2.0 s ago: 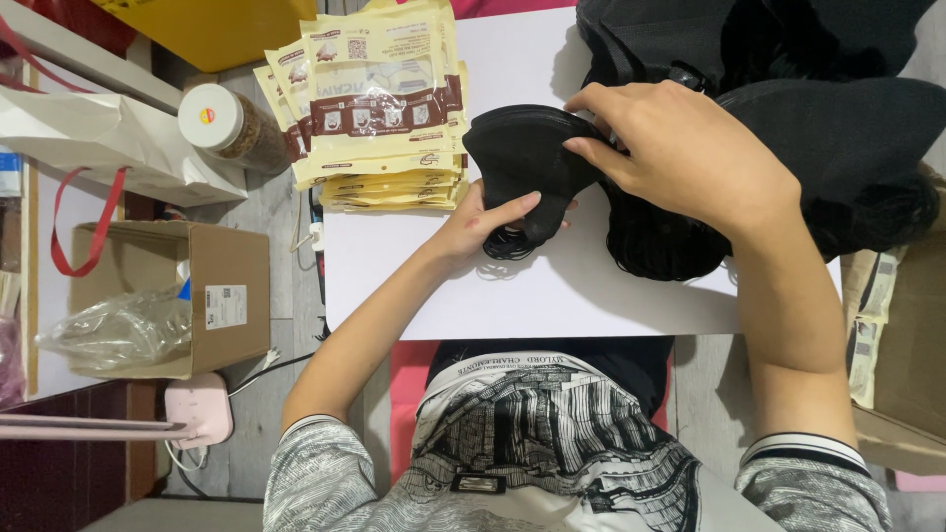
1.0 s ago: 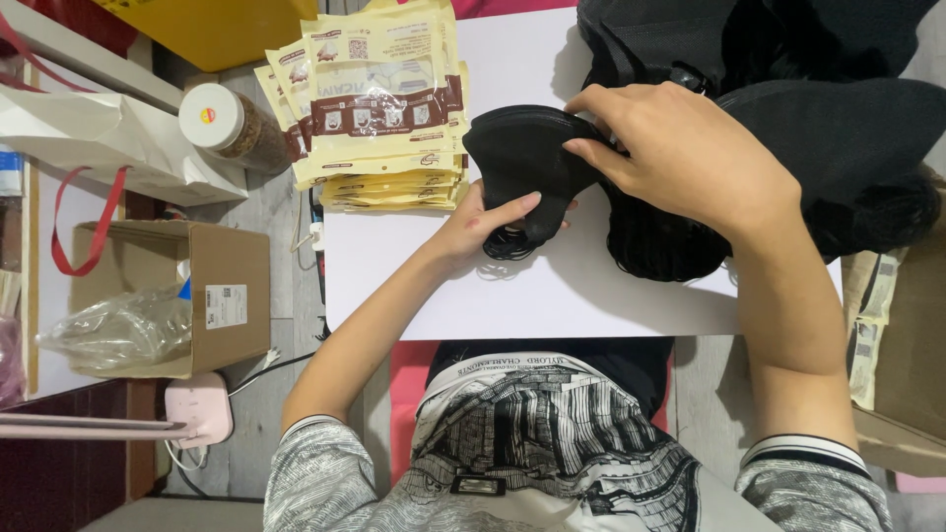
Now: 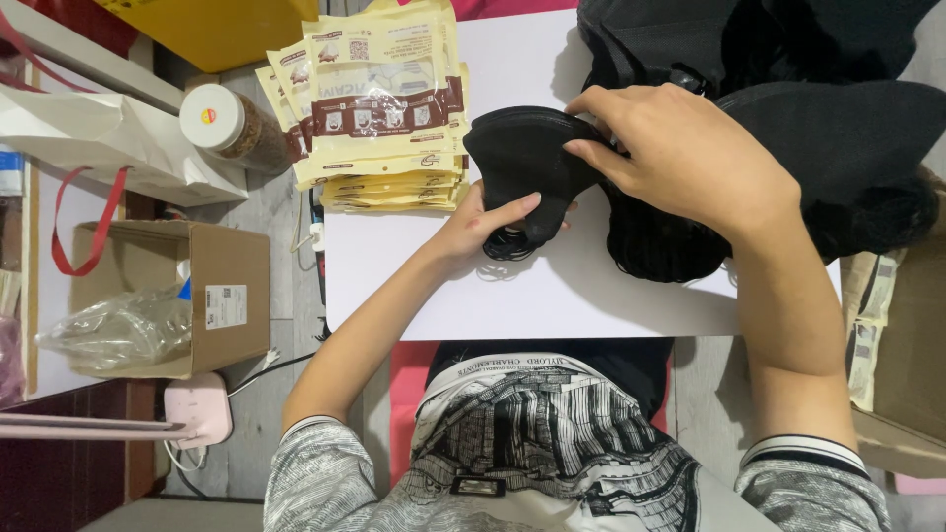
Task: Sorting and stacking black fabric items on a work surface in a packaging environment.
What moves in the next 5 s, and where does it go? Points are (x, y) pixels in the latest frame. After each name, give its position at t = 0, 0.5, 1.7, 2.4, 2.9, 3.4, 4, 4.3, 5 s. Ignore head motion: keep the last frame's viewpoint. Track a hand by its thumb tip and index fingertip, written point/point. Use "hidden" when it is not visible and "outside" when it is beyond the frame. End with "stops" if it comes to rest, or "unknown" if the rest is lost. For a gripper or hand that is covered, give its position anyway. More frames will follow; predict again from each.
black face mask: (840, 142) (840, 142) (840, 142) (840, 142) (840, 142) (840, 142) (795, 171) (797, 171) (796, 162)
left hand: (539, 200)/(560, 188) (539, 201)/(560, 187) (535, 189)/(557, 173) (534, 182)/(551, 167) (538, 185)/(554, 168) (538, 186)/(556, 172) (537, 186)/(556, 173) (537, 184)/(549, 169) (534, 183)/(547, 161)
right hand: (573, 150)/(578, 114) (574, 149)/(577, 114) (691, 118)/(698, 84) (721, 140)/(725, 100) (723, 143)/(726, 98) (718, 141)/(728, 101) (714, 138)/(738, 119) (717, 135)/(734, 116) (723, 120)/(758, 104)

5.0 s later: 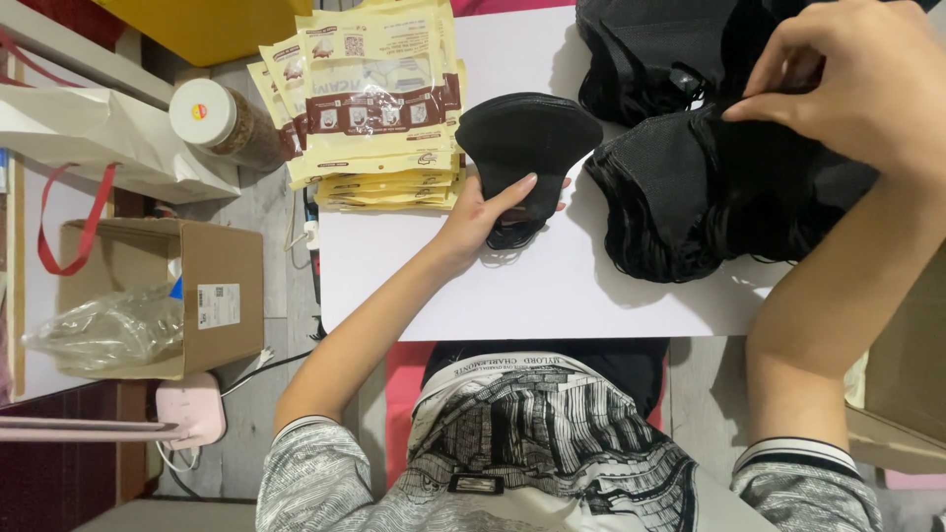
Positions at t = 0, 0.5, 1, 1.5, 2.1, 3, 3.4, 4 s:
black face mask: (798, 160) (802, 149) (808, 142) (805, 110) (771, 117) (594, 216) (513, 252) (526, 166)
left hand: (534, 179)/(546, 156) (533, 177)/(547, 156) (534, 177)/(546, 156) (533, 177)/(549, 158) (533, 178)/(547, 161) (525, 190)/(526, 177) (527, 188)/(532, 175) (521, 180)/(537, 161)
right hand: (723, 116)/(759, 100) (727, 87)/(762, 74) (741, 52)/(786, 72) outside/(804, 17) (841, 54)/(811, 21) (589, 181)/(590, 173) (529, 236)/(503, 221) (556, 162)/(582, 147)

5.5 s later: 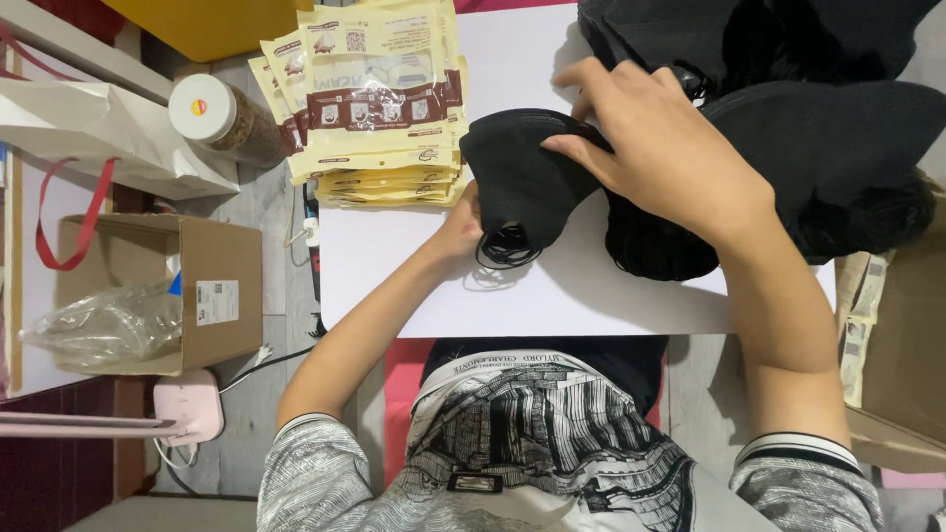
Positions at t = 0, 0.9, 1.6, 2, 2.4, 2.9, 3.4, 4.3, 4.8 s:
stack of black face masks: (526, 170) (531, 177) (543, 175) (541, 168) (542, 166) (534, 149) (530, 145) stops
left hand: (463, 160)/(534, 157) (543, 201)/(546, 169) (557, 223)/(575, 201) (550, 210)/(573, 183) (555, 202)/(582, 190) (545, 180)/(574, 162) (545, 173)/(571, 156) stops
right hand: (552, 147)/(564, 97) (564, 165)/(561, 115) (593, 159)/(597, 115) (588, 156)/(589, 102) (589, 157)/(587, 101) (654, 105)/(659, 51) (742, 96)/(765, 65) (759, 126)/(769, 84) (757, 122)/(768, 78)

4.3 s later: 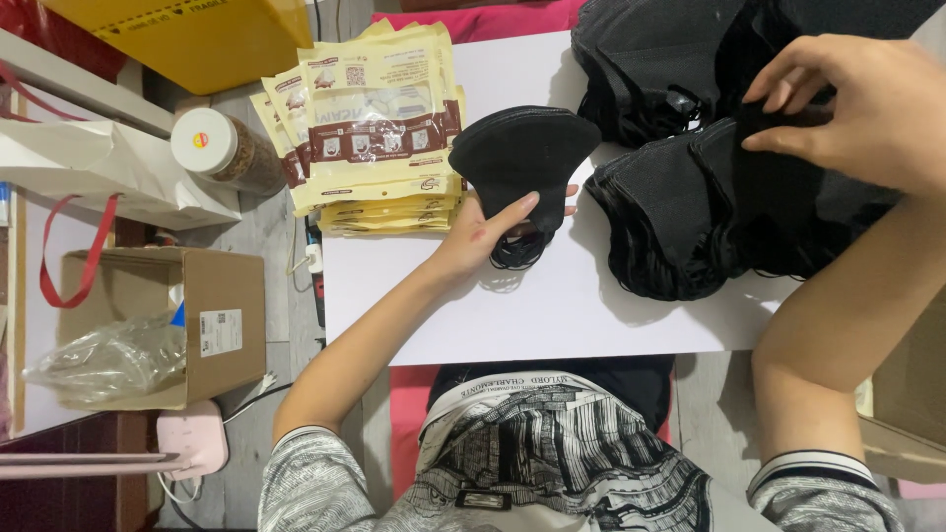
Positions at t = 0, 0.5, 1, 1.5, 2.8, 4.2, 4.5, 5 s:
right hand: (747, 145)/(754, 104) (745, 141)/(753, 98) (748, 144)/(750, 104) (753, 143)/(757, 103) (741, 136)/(765, 119) (749, 122)/(761, 109) (747, 121)/(766, 110) (754, 107)/(757, 91)

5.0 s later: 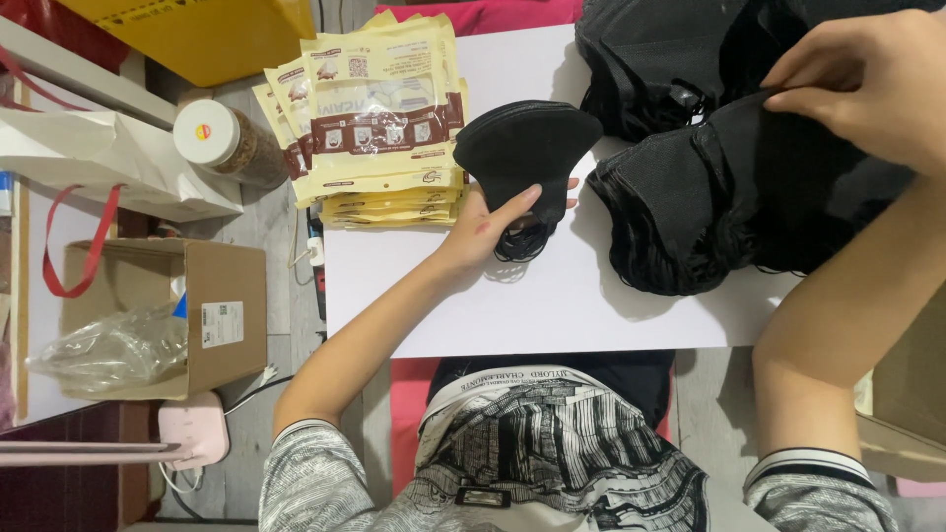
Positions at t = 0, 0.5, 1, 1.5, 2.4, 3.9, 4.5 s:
black face mask: (817, 163) (816, 159) (813, 155) (810, 152) (798, 152) stops
right hand: (763, 100)/(767, 83) (759, 95)/(776, 85) (766, 85)/(784, 91) (765, 76)/(784, 90) (748, 73)/(784, 101) stops

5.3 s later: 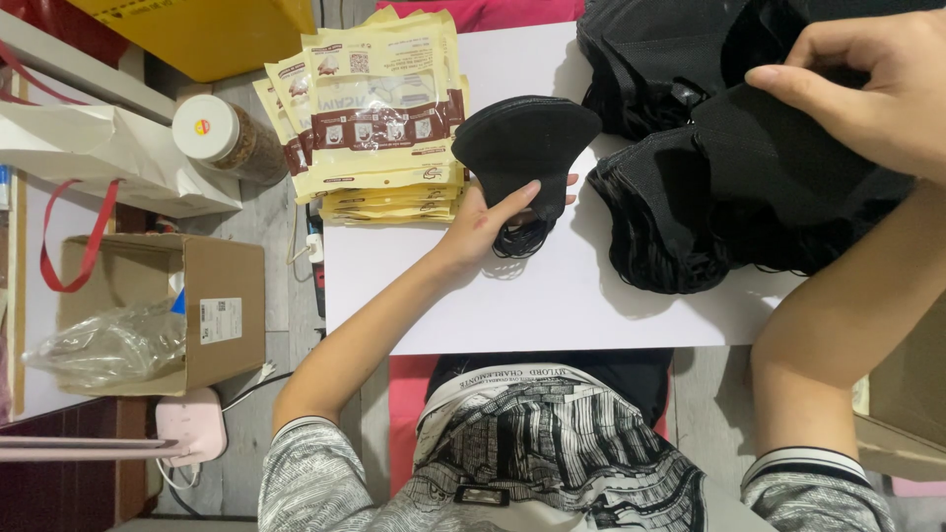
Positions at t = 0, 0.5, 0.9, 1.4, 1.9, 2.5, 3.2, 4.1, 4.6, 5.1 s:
black face mask: (795, 149) (795, 150) (800, 149) (802, 149) (801, 147) (797, 146) (785, 147) (723, 168) (702, 162) (700, 158)
right hand: (749, 68)/(792, 104) (750, 67)/(793, 103) (757, 64)/(800, 103) (761, 63)/(803, 105) (762, 60)/(803, 101) (758, 61)/(805, 106) (754, 61)/(796, 106) (703, 93)/(747, 127) (682, 88)/(729, 123) (680, 81)/(730, 124)

